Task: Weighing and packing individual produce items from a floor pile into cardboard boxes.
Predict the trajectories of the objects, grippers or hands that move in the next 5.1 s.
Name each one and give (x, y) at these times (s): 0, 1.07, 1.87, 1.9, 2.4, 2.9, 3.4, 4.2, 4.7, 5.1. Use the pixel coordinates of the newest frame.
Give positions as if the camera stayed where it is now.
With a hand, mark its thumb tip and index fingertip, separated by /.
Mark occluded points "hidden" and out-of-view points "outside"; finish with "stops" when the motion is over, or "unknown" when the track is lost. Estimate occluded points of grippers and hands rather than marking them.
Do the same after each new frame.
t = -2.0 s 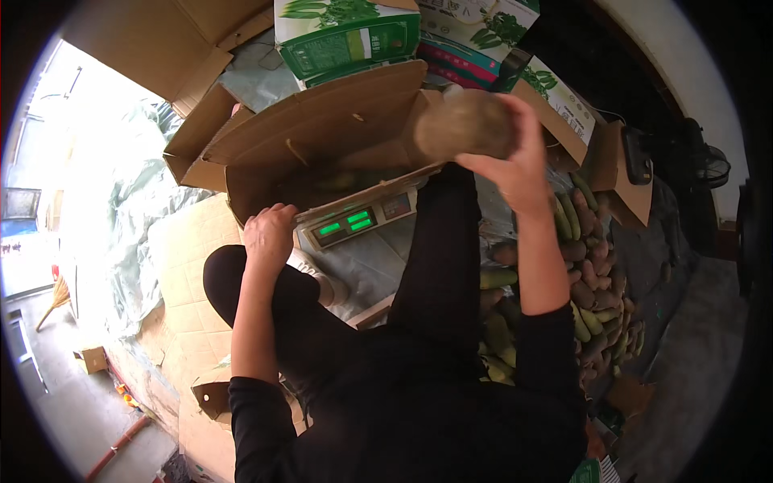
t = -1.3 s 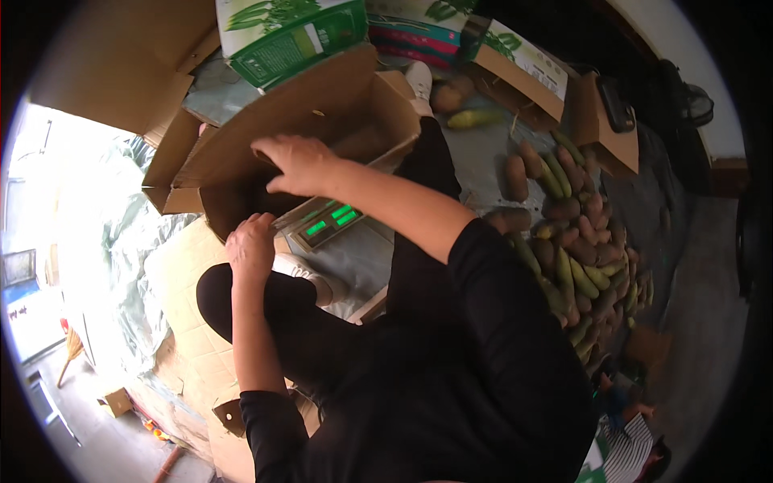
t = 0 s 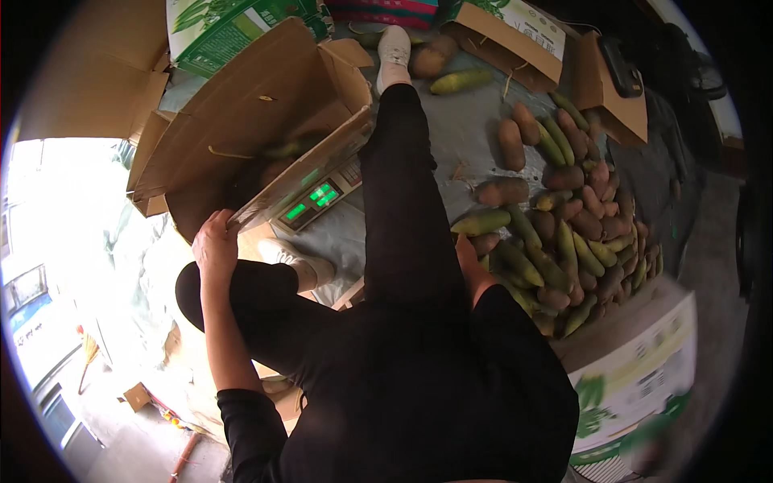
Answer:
open cardboard produce box: (266, 139) (257, 136) (259, 138) (258, 138) (257, 135) (261, 131) (257, 134) (251, 142) (254, 132) (259, 137)
thick green radish: hidden (464, 59) (306, 127) stops
long green radish: (481, 222) (481, 222) (481, 222) (481, 222) (483, 221) (487, 221) (503, 194) (297, 109) (274, 148) (274, 148)
right hand: (447, 245)/(457, 234) (474, 79)/(518, 47) (478, 138)/(480, 130) (484, 149)/(486, 142) (467, 231)/(465, 221) (463, 228)/(459, 224) (497, 199)/(508, 188) (307, 107)/(322, 59) (460, 151)/(461, 139) (437, 248)/(438, 246)

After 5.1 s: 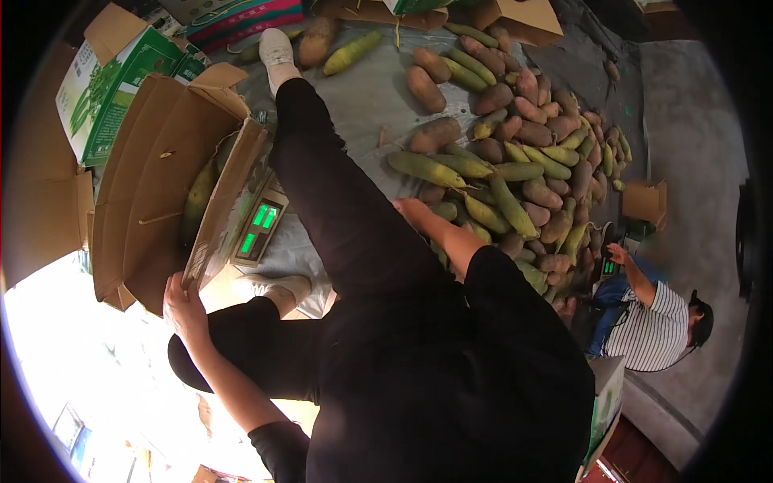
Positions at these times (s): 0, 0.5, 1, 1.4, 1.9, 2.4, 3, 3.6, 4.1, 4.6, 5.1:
long green radish: (426, 169) (423, 167) (424, 177) (433, 158) (306, 45) (192, 162) (201, 206) stops
green radish with root tail: hidden hidden hidden hidden hidden hidden (435, 224) (435, 206) (423, 163) (262, 68) (204, 159)
left hand: (190, 284)/(184, 277) (193, 285)/(186, 276) (199, 283)/(197, 278) (198, 283)/(200, 276) (197, 279)/(196, 277) (194, 278)/(194, 275) (191, 280)/(184, 272) (192, 286)/(185, 275) stops
right hand: (392, 218)/(394, 216) (447, 181)/(461, 175) (435, 202)/(444, 176) (439, 174)/(445, 148) (359, 73)/(357, 27) (176, 169)/(158, 161) (406, 147)/(405, 133) (423, 212)/(420, 206) (430, 185)/(435, 156) (282, 103)/(254, 49) (242, 124)/(226, 97)

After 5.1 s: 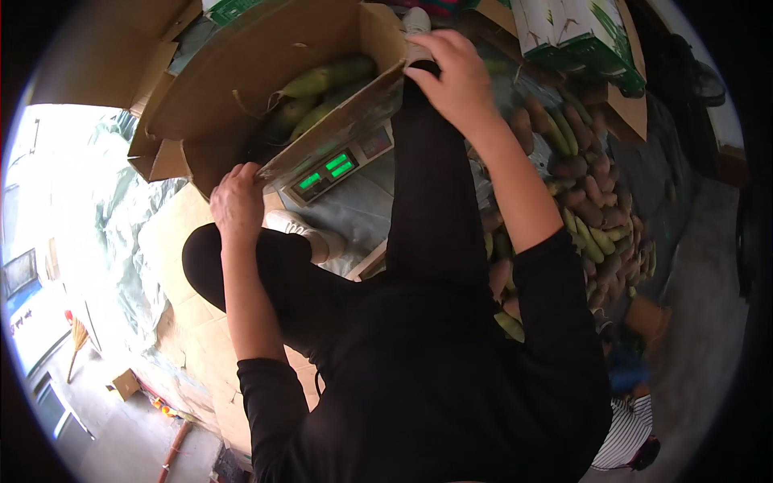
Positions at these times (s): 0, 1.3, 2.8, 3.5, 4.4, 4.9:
left hand: (257, 182)/(257, 174) (178, 172)/(167, 161) (205, 175)/(188, 155) (190, 171)/(167, 157) stops
right hand: (412, 69)/(417, 39) (539, 275)/(556, 262) (416, 91)/(416, 68) (483, 253)/(483, 262) (490, 236)/(491, 232) (513, 232)/(521, 221)

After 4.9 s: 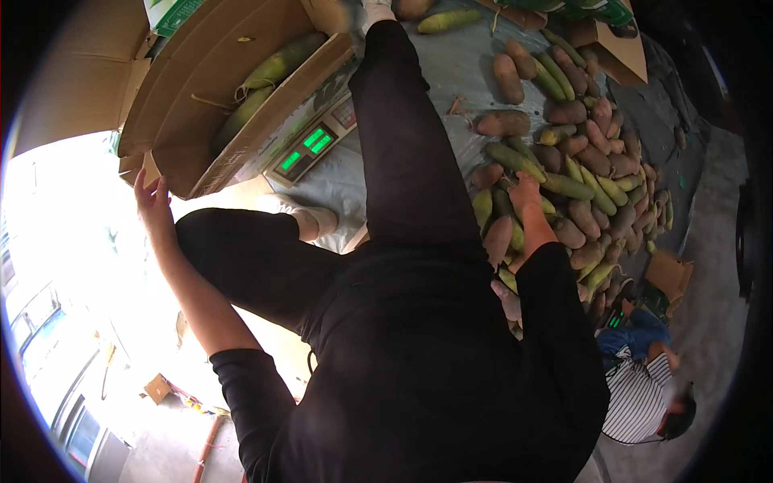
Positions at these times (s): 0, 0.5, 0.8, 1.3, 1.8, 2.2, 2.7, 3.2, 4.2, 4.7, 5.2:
open cardboard produce box: (239, 92) (239, 92) (239, 92) (239, 92) (239, 92) (239, 92) (235, 84) (238, 94) (195, 152) (234, 351) (256, 319)
tapered yellow-green radish: (529, 215) (529, 214) (527, 202) (510, 79) outside (256, 86) (256, 86) (256, 86) (256, 86) hidden hidden
left hand: (162, 176)/(145, 170) (162, 179)/(145, 170) (166, 178)/(148, 168) (170, 176)/(151, 165) (171, 178)/(151, 166) (171, 179)/(153, 168) (169, 172)/(171, 182) (187, 175)/(187, 193) (187, 254)/(192, 260) (191, 386)/(198, 389) (247, 341)/(247, 343)
right hand: (511, 186)/(518, 174) (507, 188)/(505, 188) (527, 174)/(523, 172) (552, 68)/(541, 60) outside (270, 8)/(265, 1) (373, 8)/(385, 11) (336, 22)/(351, 14) (243, 80)/(253, 72) (232, 284)/(223, 276) (185, 231)/(190, 225)

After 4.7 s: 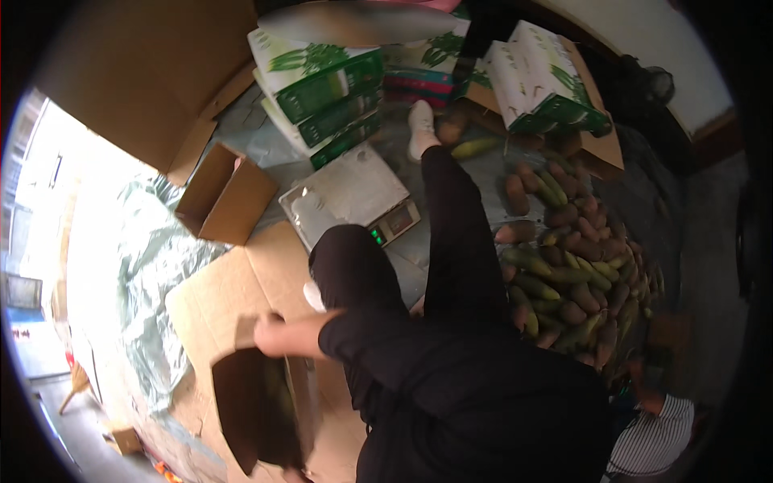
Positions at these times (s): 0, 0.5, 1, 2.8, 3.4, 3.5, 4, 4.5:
open cardboard produce box: (263, 405) (302, 380) hidden hidden hidden hidden hidden hidden
green and white cardboard box with rope handles: (558, 78) (558, 78) (558, 78) (558, 78) (600, 83) (598, 82) (589, 78) (603, 82)
left hand: (187, 425)/(194, 432) (281, 399)/(277, 401) (314, 345)/(308, 345) (344, 223)/(344, 214) (336, 227)/(333, 221) (339, 227)/(335, 220) (342, 227)/(339, 219) (332, 236)/(327, 227)
right hand: (285, 339)/(276, 330) (273, 269)/(277, 267) (518, 188)/(514, 191) (588, 152)/(585, 153) (613, 126)/(605, 133) (613, 125)/(604, 132) (599, 117)/(589, 120) (604, 123)/(610, 128)

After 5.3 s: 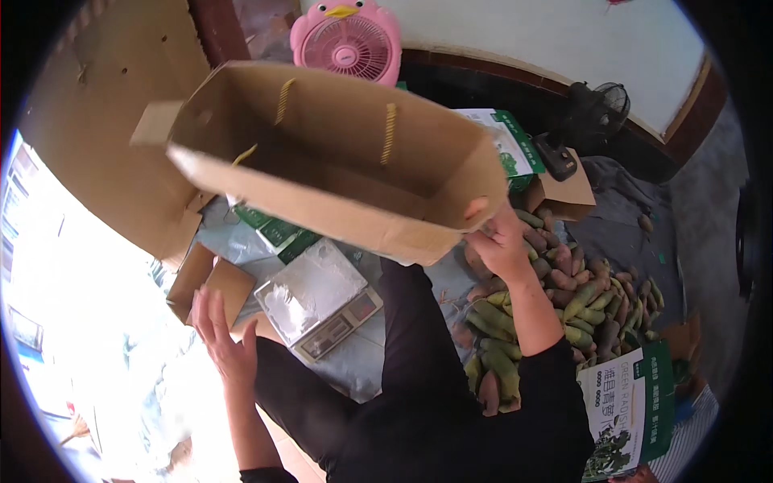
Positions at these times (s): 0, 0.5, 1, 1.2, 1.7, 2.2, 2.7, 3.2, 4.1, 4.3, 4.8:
green and white cardboard box with rope handles: (338, 157) (275, 278) (290, 275) (294, 275) (294, 275) (294, 275) (294, 275) (294, 275) (299, 268) (292, 274) (298, 275)
curved green radish: hidden hidden hidden (528, 308) (528, 308) (528, 308) (528, 308) (528, 309) (546, 303) (526, 280) (352, 208)
left hand: (248, 323)/(223, 292) (252, 341)/(253, 332) (281, 317)/(280, 309) (287, 313)/(285, 292) (337, 450)/(347, 442) (307, 411)/(309, 408) (300, 404)/(302, 400) (317, 407)/(322, 396) (283, 323)/(276, 298) (279, 318)/(279, 312) (284, 319)/(287, 318)
right hand: (462, 230)/(471, 210) (381, 260)/(363, 249) (444, 274)/(441, 261) (458, 302)/(457, 292) (466, 334)/(465, 329) (468, 345)/(467, 340) (488, 325)/(493, 316) (493, 314)/(498, 308) (552, 296)/(552, 294) (549, 262)/(547, 262) (392, 176)/(385, 175)

